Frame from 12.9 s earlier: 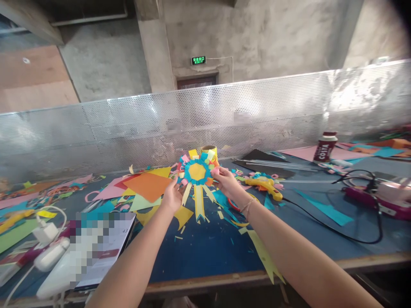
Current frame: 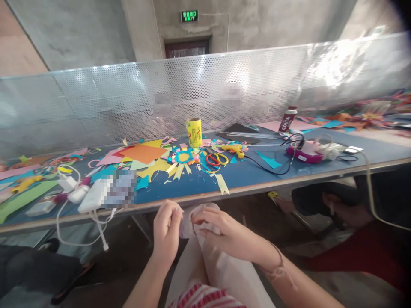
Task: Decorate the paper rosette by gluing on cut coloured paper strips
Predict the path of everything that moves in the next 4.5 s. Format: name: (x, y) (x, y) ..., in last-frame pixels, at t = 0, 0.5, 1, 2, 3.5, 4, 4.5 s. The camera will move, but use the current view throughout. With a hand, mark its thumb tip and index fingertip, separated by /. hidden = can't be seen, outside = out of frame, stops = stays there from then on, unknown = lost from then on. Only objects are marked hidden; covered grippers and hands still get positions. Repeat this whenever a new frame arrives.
left hand: (181, 210)/(184, 220) (161, 239)/(154, 257) unknown
right hand: (199, 230)/(192, 228) (234, 197)/(204, 205) (230, 185)/(200, 192) (209, 197)/(180, 209) (193, 209)/(188, 212) (199, 205)/(197, 210) (204, 218)/(192, 216)

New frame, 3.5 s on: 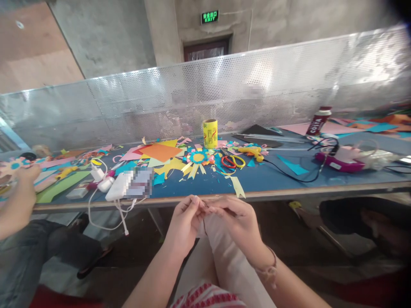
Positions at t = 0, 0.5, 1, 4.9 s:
left hand: (202, 197)/(201, 208) (200, 196)/(201, 208) (201, 208)/(207, 216) (136, 166)/(132, 168)
right hand: (210, 206)/(205, 209) (215, 203)/(213, 208) (221, 216)/(209, 213) (234, 158)/(236, 160)

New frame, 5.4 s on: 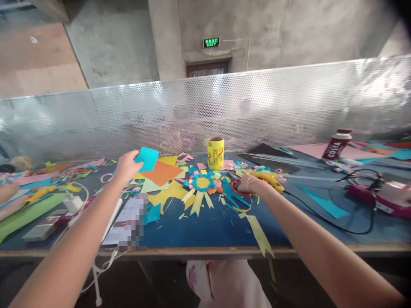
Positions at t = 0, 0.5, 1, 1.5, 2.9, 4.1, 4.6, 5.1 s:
blue paper square: (147, 159) (194, 166) (195, 171) (192, 168) (213, 168) (197, 156) stops
red-handled scissors: (238, 187) (236, 174) (250, 169) (251, 175) (236, 174) (221, 190) stops
left hand: (141, 165)/(143, 159) (194, 169)/(190, 168) (193, 175)/(190, 172) (191, 170)/(186, 170) (210, 181)/(204, 182) (202, 171)/(196, 174) stops
right hand: (238, 186)/(239, 184) (227, 174)/(233, 169) (243, 162)/(241, 157) (238, 169)/(246, 157) (223, 174)/(228, 168) (209, 189)/(215, 188) stops

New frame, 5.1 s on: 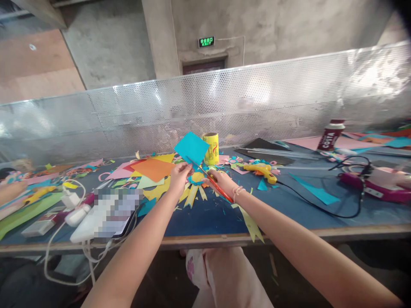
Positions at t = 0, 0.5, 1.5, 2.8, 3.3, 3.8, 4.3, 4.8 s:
blue paper square: (192, 149) (192, 156) (193, 153) (200, 158) (199, 159) (200, 160) (204, 159) (203, 159)

